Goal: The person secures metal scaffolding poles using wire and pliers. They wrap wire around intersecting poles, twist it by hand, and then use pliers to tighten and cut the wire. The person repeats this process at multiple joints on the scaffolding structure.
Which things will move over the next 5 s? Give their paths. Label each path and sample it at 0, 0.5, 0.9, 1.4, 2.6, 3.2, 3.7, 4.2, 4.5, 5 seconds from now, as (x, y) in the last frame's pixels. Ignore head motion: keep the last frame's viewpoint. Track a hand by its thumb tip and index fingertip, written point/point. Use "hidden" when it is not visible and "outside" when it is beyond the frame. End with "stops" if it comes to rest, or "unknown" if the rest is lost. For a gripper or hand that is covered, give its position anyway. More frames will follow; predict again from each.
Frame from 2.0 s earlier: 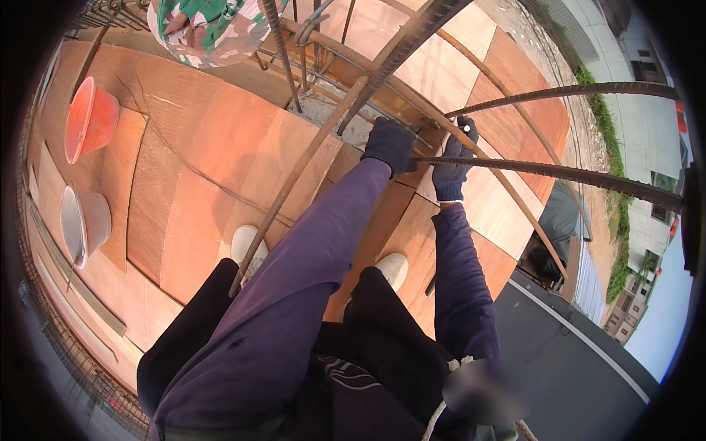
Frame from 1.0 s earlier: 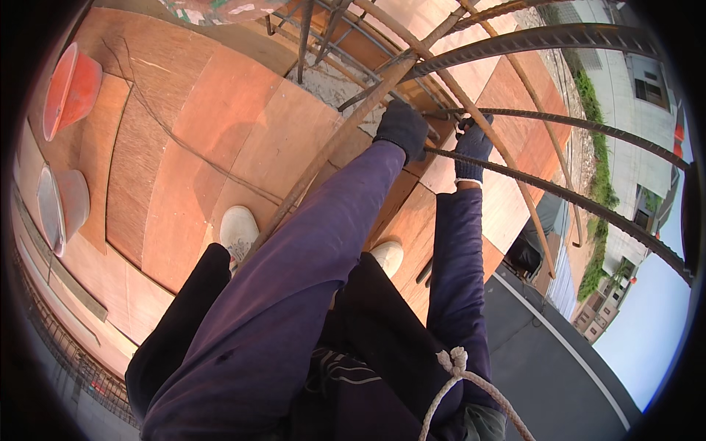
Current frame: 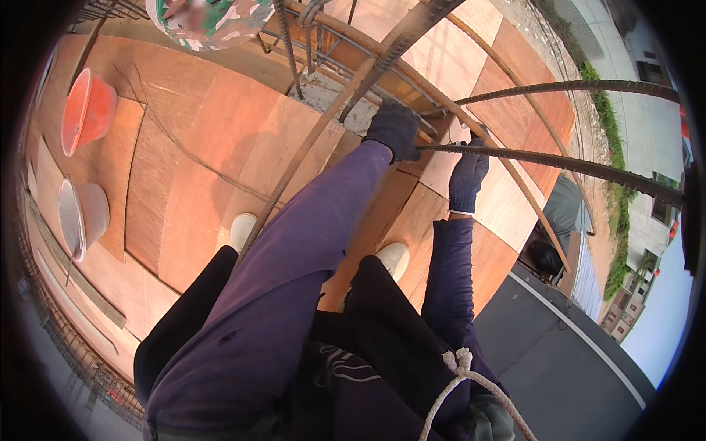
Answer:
short twisted wire scrap: hidden (357, 193) (335, 173) (373, 206) (359, 213) (398, 204) (234, 130) stops
long thin tie wire: (190, 158) (190, 158) (190, 158) (190, 158) (190, 158) (190, 158) (190, 158) (245, 189) (226, 191) (251, 185)
left hand: (416, 154)/(410, 123) (403, 141)/(405, 118) (347, 224)/(339, 213) (360, 171)/(360, 164) (343, 145)/(345, 145) (348, 158)/(350, 156) (328, 278)/(327, 257) (286, 234)/(281, 222) (285, 226)/(285, 206) (213, 159)/(208, 157)
right hand: (478, 139)/(474, 126) (362, 212)/(365, 207) (348, 182)/(349, 181) (380, 195)/(378, 204) (365, 219)/(359, 217) (396, 212)/(395, 208) (280, 151)/(284, 135) (298, 227)/(301, 218) (296, 224)/(299, 219) (396, 224)/(397, 224)

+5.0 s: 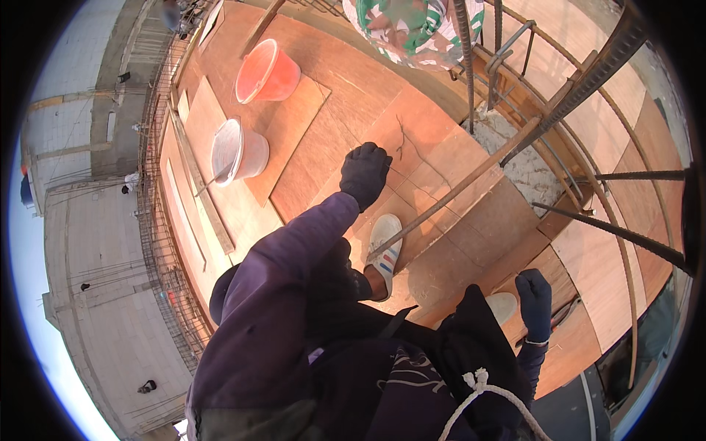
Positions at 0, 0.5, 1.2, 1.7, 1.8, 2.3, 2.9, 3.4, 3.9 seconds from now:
long thin tie wire: (425, 196) (534, 233) (534, 354) outside outside (564, 303) (577, 280) (575, 273) (552, 270)
left hand: (388, 161)/(383, 158) (381, 155)/(381, 146) (428, 312)/(441, 302) (515, 332)/(534, 320) (520, 328)/(535, 314) (536, 291)/(555, 274) (546, 266)/(552, 258) (553, 234)/(552, 231) (552, 233)/(549, 243)
right hand: (520, 280)/(520, 281) (581, 350)/(576, 349) (567, 405)/(570, 399) unknown

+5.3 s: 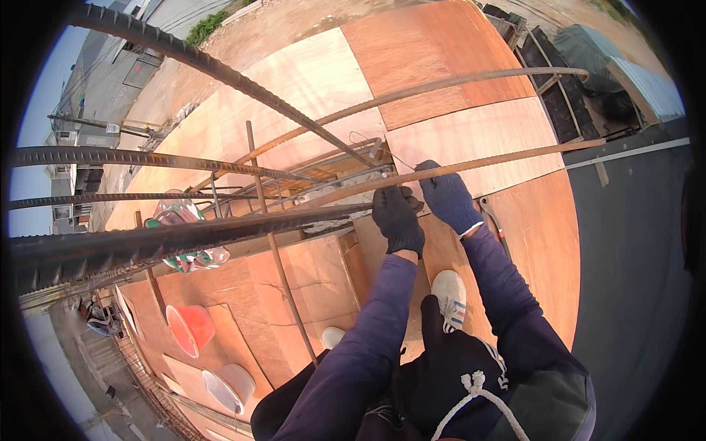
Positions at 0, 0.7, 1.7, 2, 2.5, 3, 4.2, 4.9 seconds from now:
long thin tie wire: (392, 155) (392, 147) (399, 184) (397, 184) (384, 182) (381, 193) (391, 199) (399, 204)
left hand: (387, 182)/(397, 182) (392, 171)/(397, 170) (387, 184)/(396, 176) (393, 192)/(390, 185) (387, 201)/(391, 199) (388, 221)/(392, 217) (406, 237)/(405, 229) (396, 209)/(405, 208)
right hand: (419, 175)/(418, 172) (420, 160)/(423, 162) (412, 199)/(407, 185) (408, 203)/(404, 189) (402, 205)/(392, 193) (400, 208)/(386, 199) (406, 206)/(398, 198) (404, 199)/(402, 189)

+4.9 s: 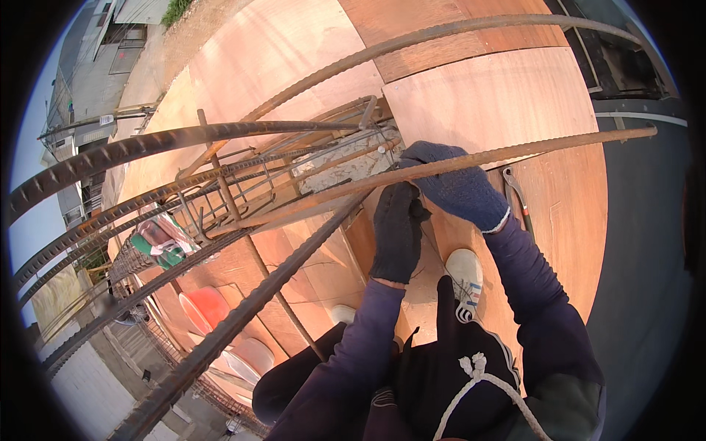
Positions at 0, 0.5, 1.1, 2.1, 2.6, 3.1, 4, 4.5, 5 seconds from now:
long thin tie wire: (404, 180) (400, 187) (396, 179) (394, 178) (390, 175) (403, 190) (415, 188) (415, 183) (397, 179)
left hand: (401, 186)/(412, 184) (404, 188)/(414, 194) (377, 184)/(385, 180) (377, 184)/(386, 177) (373, 182)/(376, 186) (371, 185)/(378, 180) (421, 211)/(415, 188) (384, 177)/(396, 169) (415, 174)/(405, 169)
right hand: (410, 175)/(407, 161) (395, 174)/(408, 168) (403, 158)/(408, 170) (398, 161)/(398, 175) (395, 166)/(391, 176) (411, 156)/(399, 150) (401, 155)/(399, 161) (399, 158)/(394, 161) (398, 168)/(386, 165)

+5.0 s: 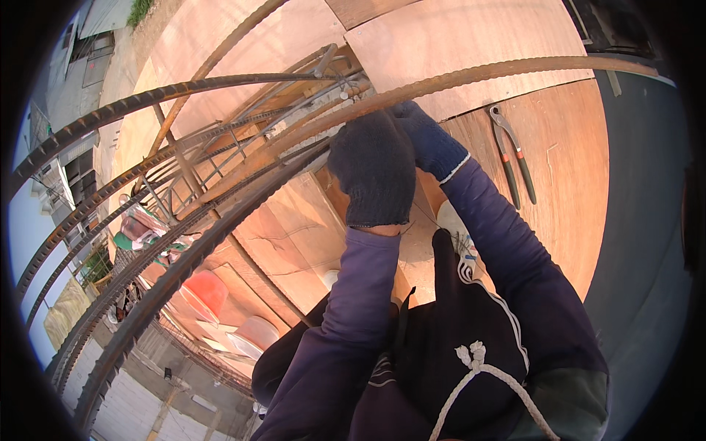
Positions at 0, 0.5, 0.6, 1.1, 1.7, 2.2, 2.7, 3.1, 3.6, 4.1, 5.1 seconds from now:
pliers with black and orange handles: (512, 154) (512, 154) (512, 154) (512, 154) (512, 154) (512, 154) (512, 154) (500, 155) (507, 148) (428, 147) (399, 125)
long thin tie wire: (369, 128) (352, 127) (345, 117) (348, 99) (360, 104) (368, 89) (415, 93) (407, 77) (416, 75) (424, 58) (410, 61)
left hand: (387, 118)/(376, 115) (331, 146)/(345, 135) (320, 134)/(331, 124) (349, 95)/(340, 80) (349, 79)/(347, 68) (361, 81)/(359, 75) (381, 77)/(374, 68) (378, 73)/(378, 66) (373, 70)/(376, 61) (392, 50)/(400, 47) (387, 57)/(401, 57)
right hand: (367, 114)/(355, 113) (352, 105)/(362, 104) (351, 107)/(364, 105) (359, 106)/(362, 102) (366, 111)/(369, 119) (365, 100)/(367, 105) (383, 82)/(371, 84) (501, 163)/(526, 134) (519, 164)/(526, 144) (465, 146)/(465, 118) (461, 135)/(450, 90)

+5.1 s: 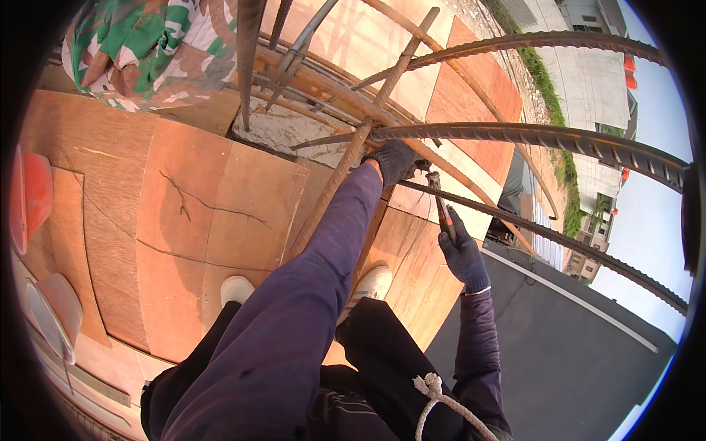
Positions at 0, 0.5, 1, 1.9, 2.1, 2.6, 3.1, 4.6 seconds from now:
pliers with black and orange handles: (443, 209) (441, 211) (441, 238) (445, 245) (443, 240) (445, 249) (461, 226) (434, 232)
left hand: (418, 154)/(420, 161) (417, 160)/(415, 160) (424, 163)/(419, 162) (447, 206)/(443, 215) (444, 209)/(438, 212) (453, 203)/(446, 212) (450, 182)/(456, 197) (403, 181)/(397, 184)
right hand: (441, 233)/(449, 207) (435, 237)/(446, 210) (451, 250)/(436, 240) (469, 254)/(440, 258) (439, 268)/(438, 256) (467, 270)/(439, 271) (491, 242)/(472, 236) (454, 250)/(420, 250)

